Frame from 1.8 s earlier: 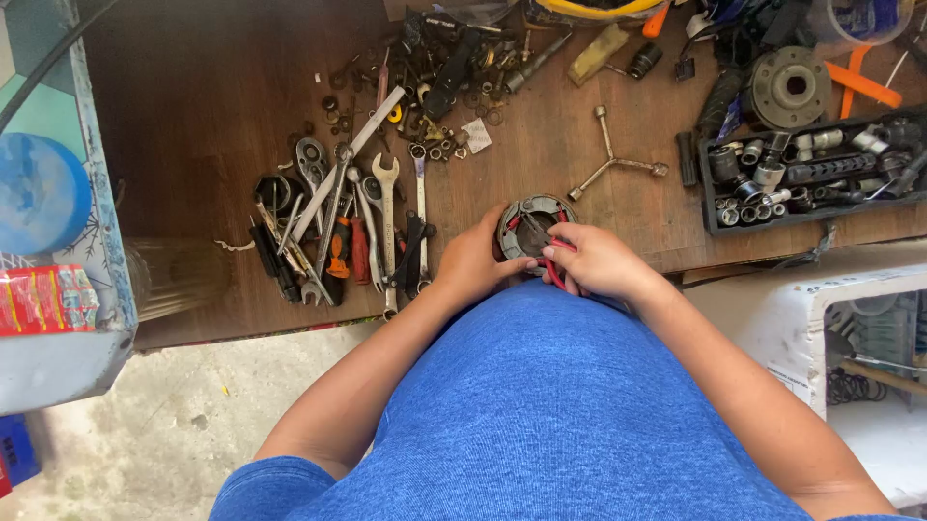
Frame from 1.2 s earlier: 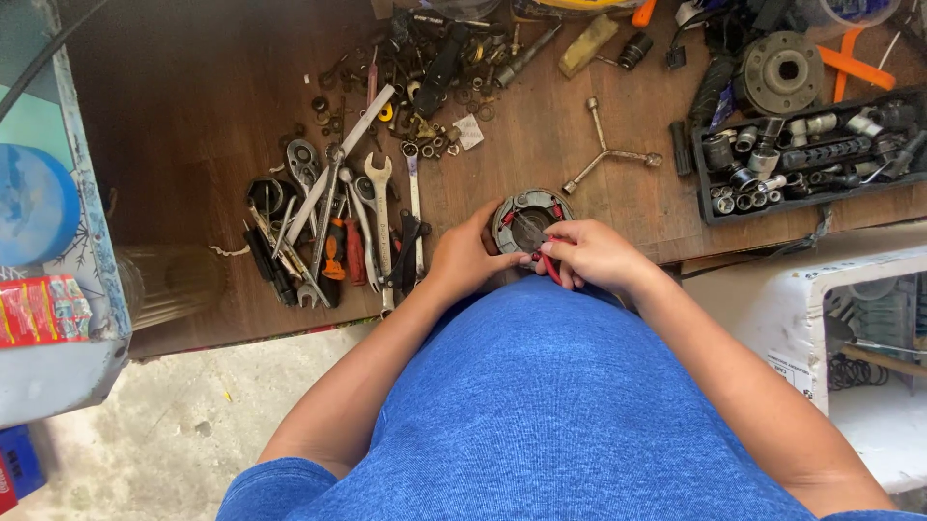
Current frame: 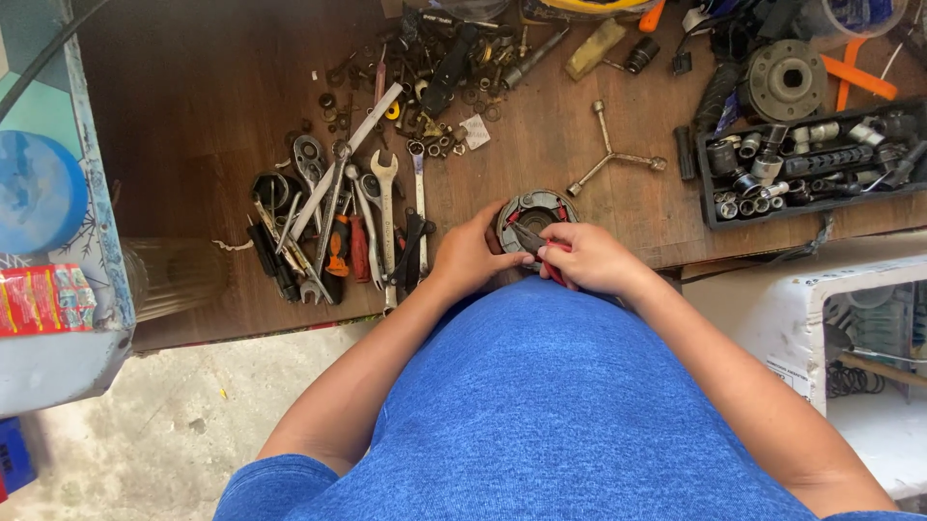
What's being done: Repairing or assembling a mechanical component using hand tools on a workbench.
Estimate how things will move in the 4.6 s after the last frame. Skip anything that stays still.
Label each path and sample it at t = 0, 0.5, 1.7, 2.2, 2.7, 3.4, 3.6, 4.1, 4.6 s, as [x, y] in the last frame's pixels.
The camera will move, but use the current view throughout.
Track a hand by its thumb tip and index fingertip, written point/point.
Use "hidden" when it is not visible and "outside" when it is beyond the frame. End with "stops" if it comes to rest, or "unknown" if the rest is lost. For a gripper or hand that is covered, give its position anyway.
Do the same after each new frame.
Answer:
left hand: [529, 264]/[503, 199] [528, 265]/[505, 200] [528, 277]/[505, 198] [527, 276]/[504, 203] [525, 277]/[505, 206] [525, 274]/[508, 206] [525, 276]/[511, 207] [521, 276]/[501, 215] [518, 262]/[485, 239]
right hand: [541, 252]/[534, 252] [539, 252]/[540, 248] [532, 247]/[538, 239] [530, 252]/[536, 253] [553, 248]/[551, 260] [544, 248]/[545, 247] stops

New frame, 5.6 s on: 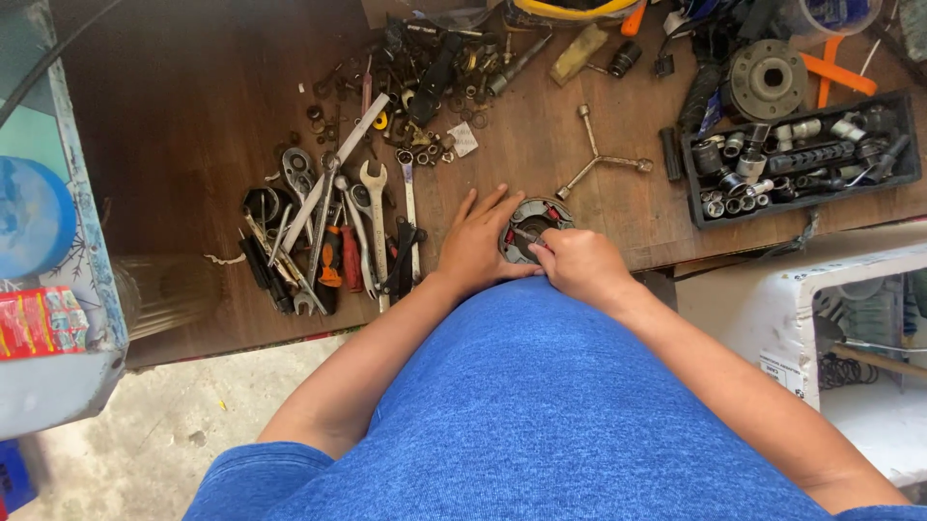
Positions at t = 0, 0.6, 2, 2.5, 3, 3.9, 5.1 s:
round clutch assembly with red springs: [535, 234] [537, 228] [537, 214] [489, 209] stops
red-handled pliers: [536, 240] [609, 227] [605, 225] [613, 237] [625, 234] [557, 146] [557, 146]
black socket tray: [800, 159] [800, 159] [800, 159] [800, 159] [800, 159] [718, 200] [621, 199]
gray-blue strap: [800, 239] [800, 239] [800, 239] [800, 239] hidden hidden [743, 204]
long black socket: [671, 153] [671, 153] [671, 153] [671, 153] [671, 153] [607, 149] hidden
left hand: [540, 273]/[519, 192] [509, 234]/[500, 185] [540, 247]/[524, 167] [587, 250]/[603, 202] [586, 238]/[624, 203] [577, 182]/[603, 158] [551, 203]/[556, 187]
right hand: [532, 248]/[552, 254] [595, 235]/[609, 239] [592, 246]/[610, 208] [592, 262]/[613, 226] [756, 211]/[770, 180] [686, 213]/[691, 193] [703, 244]/[716, 238]

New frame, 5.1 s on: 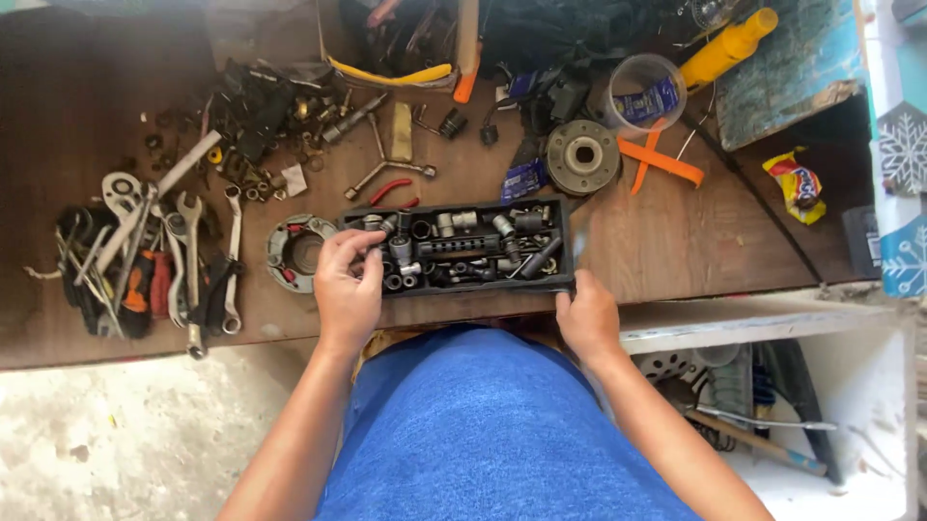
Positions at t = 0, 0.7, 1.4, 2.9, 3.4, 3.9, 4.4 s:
gray-blue strap: [578, 253] [602, 288] [607, 314] [676, 212] stops
long black socket: hidden hidden hidden [426, 169] [434, 194] stops
left hand: [377, 252]/[380, 237] [393, 257]/[403, 245] [456, 261]/[447, 249] [423, 177]/[420, 137] [355, 245]/[333, 208] [358, 261]/[355, 230] [336, 236]/[336, 213]
right hand: [560, 289]/[574, 283] [598, 319]/[625, 275] [604, 291]/[600, 298] [508, 243]/[520, 211] [500, 193]/[492, 170] [445, 250]/[438, 225] [467, 211]/[480, 199]

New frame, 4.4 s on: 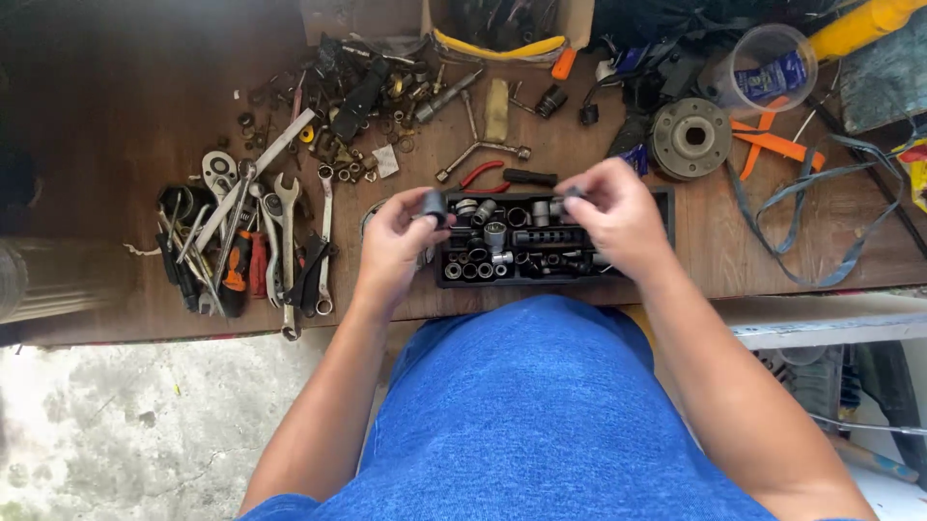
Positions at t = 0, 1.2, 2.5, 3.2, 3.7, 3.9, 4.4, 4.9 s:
blue plastic packet: [634, 159] [634, 159] [634, 159] [634, 159] [634, 159] [634, 159] [612, 186] [727, 172]
black impact socket: [574, 194] [561, 143] stops
large dark socket: [435, 207] [489, 177] hidden hidden [494, 182] stops
small steel socket: hidden hidden [531, 169] [549, 166] stops
chrome socket: hidden hidden [562, 212] [566, 213] [589, 186] [571, 184] stops
left hand: [433, 220]/[431, 196] [484, 172]/[497, 164] [531, 175]/[536, 158] [517, 205]/[520, 189] [469, 239]/[467, 227] [470, 241]/[469, 230] [472, 243]/[471, 226] [474, 242]/[473, 223]
right hand: [569, 202]/[582, 190] [515, 216]/[514, 204] [572, 217]/[581, 216] [558, 218]/[585, 217] [579, 184]/[585, 183] [572, 197]/[577, 194] [629, 182]/[629, 160] [730, 184]/[734, 173]

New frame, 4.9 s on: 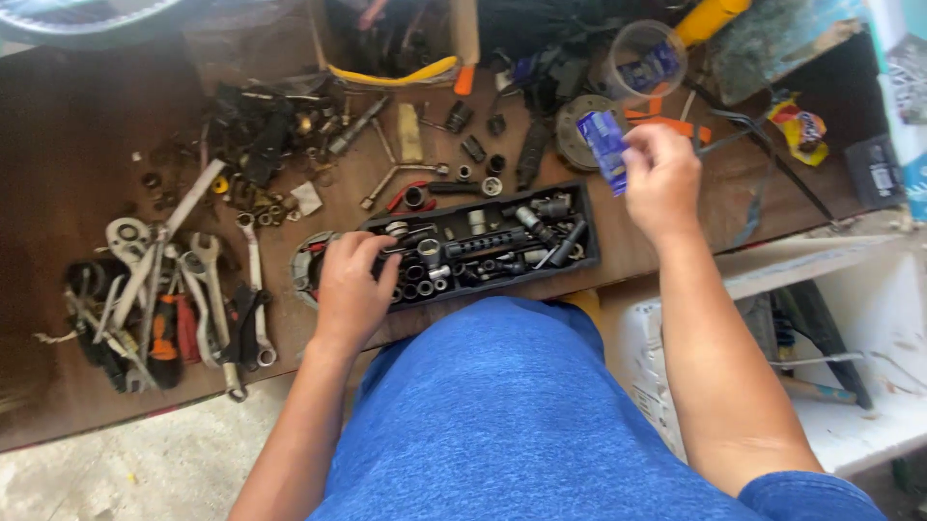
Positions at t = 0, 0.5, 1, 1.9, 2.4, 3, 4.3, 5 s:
blue plastic packet: [604, 149] [791, 102] [916, 58] [916, 58] [916, 58] [916, 58] hidden hidden
large dark socket: hidden hidden hidden hidden hidden hidden [402, 263] [386, 195]
left hand: [398, 260]/[393, 242] [399, 255]/[395, 238] [400, 256]/[394, 241] [405, 260]/[400, 242] [414, 255]/[410, 235] [408, 256]/[404, 235] [407, 269]/[403, 253] [379, 193]/[382, 183]
right hand: [622, 157]/[622, 147] [805, 113]/[805, 103] [652, 144]/[657, 133] outside/[926, 160] unknown

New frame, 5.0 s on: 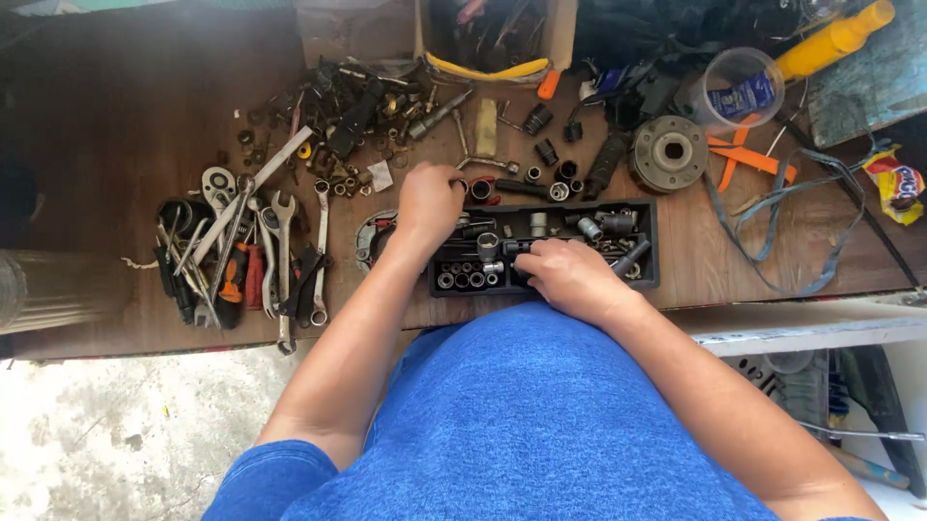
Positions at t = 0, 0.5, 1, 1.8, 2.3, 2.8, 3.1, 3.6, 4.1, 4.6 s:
large chrome socket: [488, 246] [488, 246] [488, 246] [488, 246] [488, 246] [482, 248] [551, 172] [570, 155] stops
left hand: [456, 181]/[460, 173] [467, 184]/[473, 176] [461, 245]/[474, 221] [454, 242]/[451, 228] [434, 204]/[431, 187] [436, 214]/[438, 175] [454, 237]/[452, 216] [446, 240]/[453, 218] [554, 245]/[553, 231] [559, 236]/[553, 222]
right hand: [531, 281]/[528, 270] [523, 210]/[525, 201] [529, 228]/[530, 222] [513, 237]/[529, 228] [508, 205]/[511, 185] [481, 263]/[484, 250] [545, 182]/[557, 179] [577, 165]/[578, 158] [590, 246]/[579, 230] [585, 163]/[578, 148]

